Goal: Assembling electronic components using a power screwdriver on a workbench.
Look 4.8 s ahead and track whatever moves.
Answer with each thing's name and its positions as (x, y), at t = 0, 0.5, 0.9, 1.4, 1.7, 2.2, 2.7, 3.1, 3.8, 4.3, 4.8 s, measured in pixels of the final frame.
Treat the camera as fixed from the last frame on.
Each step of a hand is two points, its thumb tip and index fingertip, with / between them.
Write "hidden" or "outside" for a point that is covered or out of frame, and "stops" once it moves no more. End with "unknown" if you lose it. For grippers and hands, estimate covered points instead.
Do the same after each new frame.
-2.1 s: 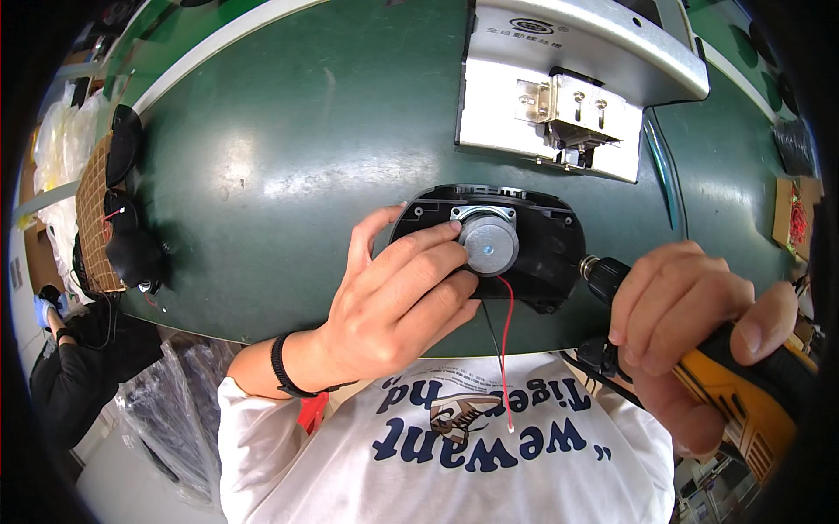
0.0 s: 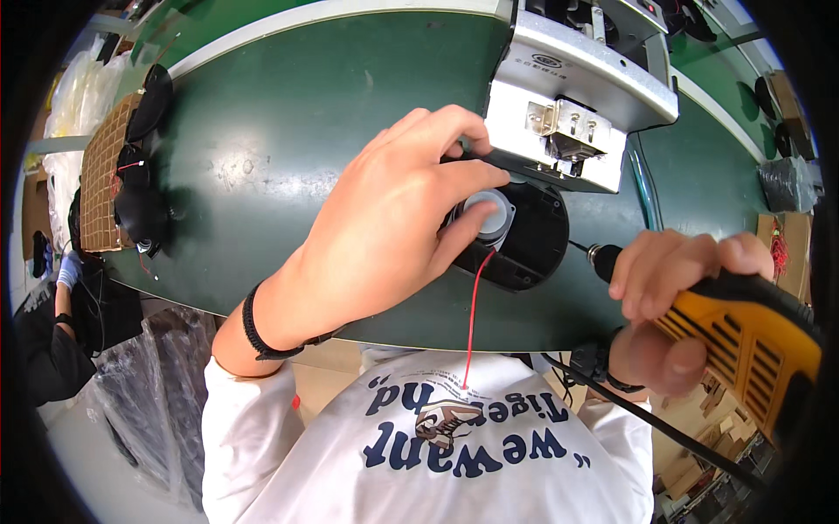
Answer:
yellow and black power screwdriver: (728, 327) (757, 290) (726, 284) (727, 290) (729, 290) (752, 306) (741, 164) stops
black speaker housing with silver driver and red wire: (488, 229) (484, 237) (488, 239) (496, 238) (488, 240) (495, 240) (496, 243) (491, 241) (498, 241) (494, 242) (493, 248)
left hand: (467, 222)/(493, 188) (481, 249)/(487, 198) (476, 260)/(478, 207) (480, 259)/(480, 210) (490, 268)/(489, 202) (461, 285)/(478, 256) (461, 289)/(475, 269) (455, 291)/(471, 266) (468, 290)/(469, 268) (479, 272)/(474, 195) (477, 272)/(477, 207)
right hand: (665, 390)/(734, 234) (682, 284)/(681, 202) (595, 231)/(641, 214) (625, 247)/(650, 221) (624, 247)/(647, 217) (689, 415)/(726, 207) (646, 236)/(663, 189) (555, 239)/(557, 203) (549, 254)/(550, 226) (530, 270)/(516, 206) (519, 273)/(506, 214)

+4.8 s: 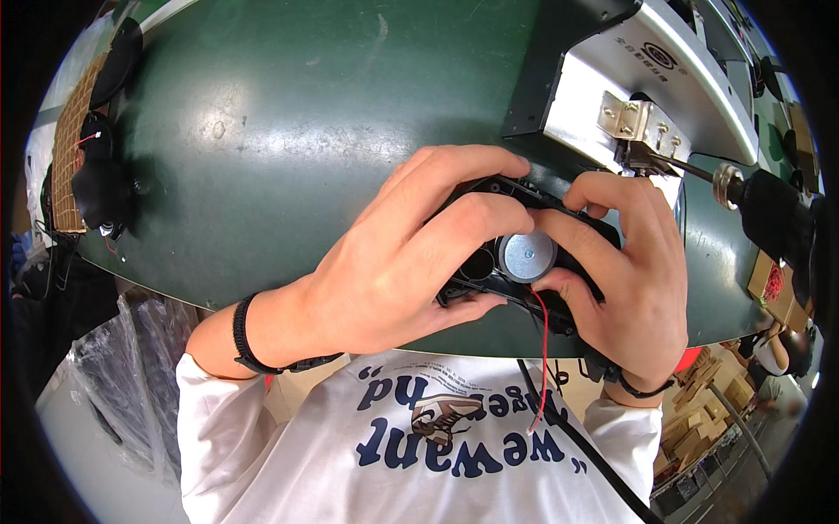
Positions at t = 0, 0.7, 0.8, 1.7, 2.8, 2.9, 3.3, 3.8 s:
left hand: (498, 278)/(521, 210) (498, 277)/(518, 216) (498, 277)/(518, 216) (500, 277)/(517, 221) (492, 294)/(526, 275) (495, 289)/(523, 276) (499, 295)/(524, 274) (502, 288)/(520, 269)

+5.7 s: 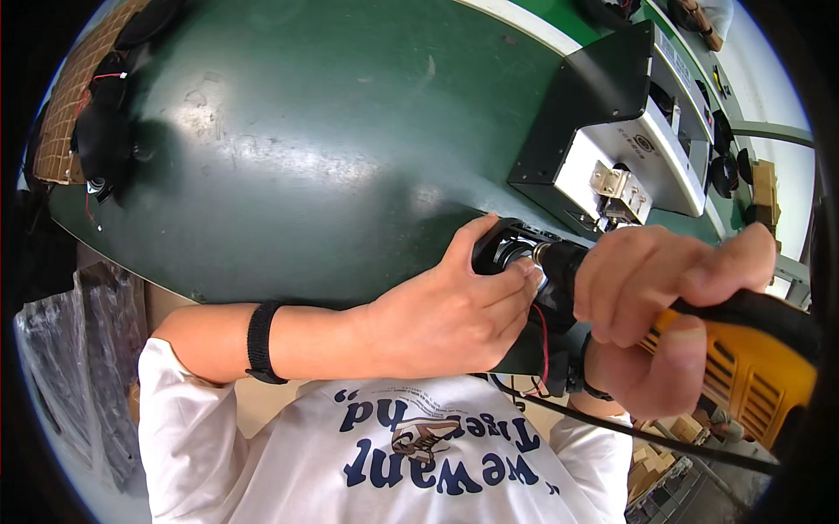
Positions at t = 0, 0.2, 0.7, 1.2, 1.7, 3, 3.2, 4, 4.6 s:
yellow and black power screwdriver: (695, 334) (692, 330) (768, 307) (735, 366) (695, 359) (679, 346) (673, 357) (729, 362) (703, 326)
black speaker housing with silver driver and red wire: (527, 266) (523, 263) (508, 261) (507, 258) (504, 258) (510, 256) (511, 257) (483, 53) outside
left hand: (485, 322)/(511, 287) (485, 319)/(509, 287) (484, 298)/(503, 284) (480, 295)/(509, 278) (475, 302)/(506, 280) (476, 301)/(516, 277) (477, 304)/(516, 279) (405, 118)/(417, 48) outside
right hand: (674, 335)/(704, 273) (665, 312)/(696, 262) (796, 317)/(813, 244) (755, 423)/(794, 351) (663, 435)/(732, 354) (629, 426)/(696, 357) (631, 419)/(693, 356) (701, 349)/(722, 294) (669, 308)/(696, 268)

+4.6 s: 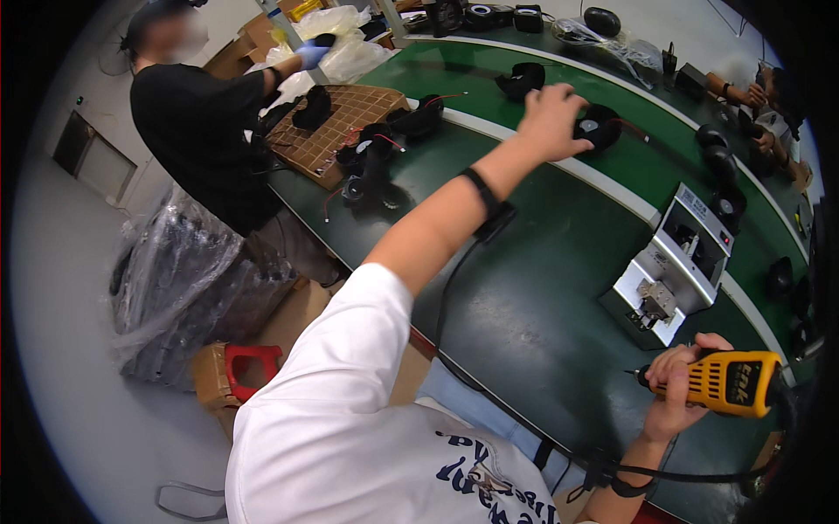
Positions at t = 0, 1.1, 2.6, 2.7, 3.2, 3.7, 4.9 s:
yellow and black power screwdriver: (714, 381) (720, 388) (693, 370) (695, 367) (692, 366) (678, 361) (680, 362)
black speaker housing with silver driver and red wire: (371, 181) (470, 269) (591, 327) (592, 329) (580, 334) stops
left hand: (585, 145)/(584, 103) (458, 292)/(448, 225) (573, 379)/(587, 368) (559, 350)/(576, 331) (550, 365)/(569, 344) (562, 363)/(577, 343) (552, 354)/(569, 344)
right hand: (678, 358)/(703, 334) (686, 376)/(716, 332) (632, 356)/(662, 327) (630, 355)/(662, 325) (638, 357)/(669, 324) (650, 356)/(675, 314) (647, 357)/(673, 314)

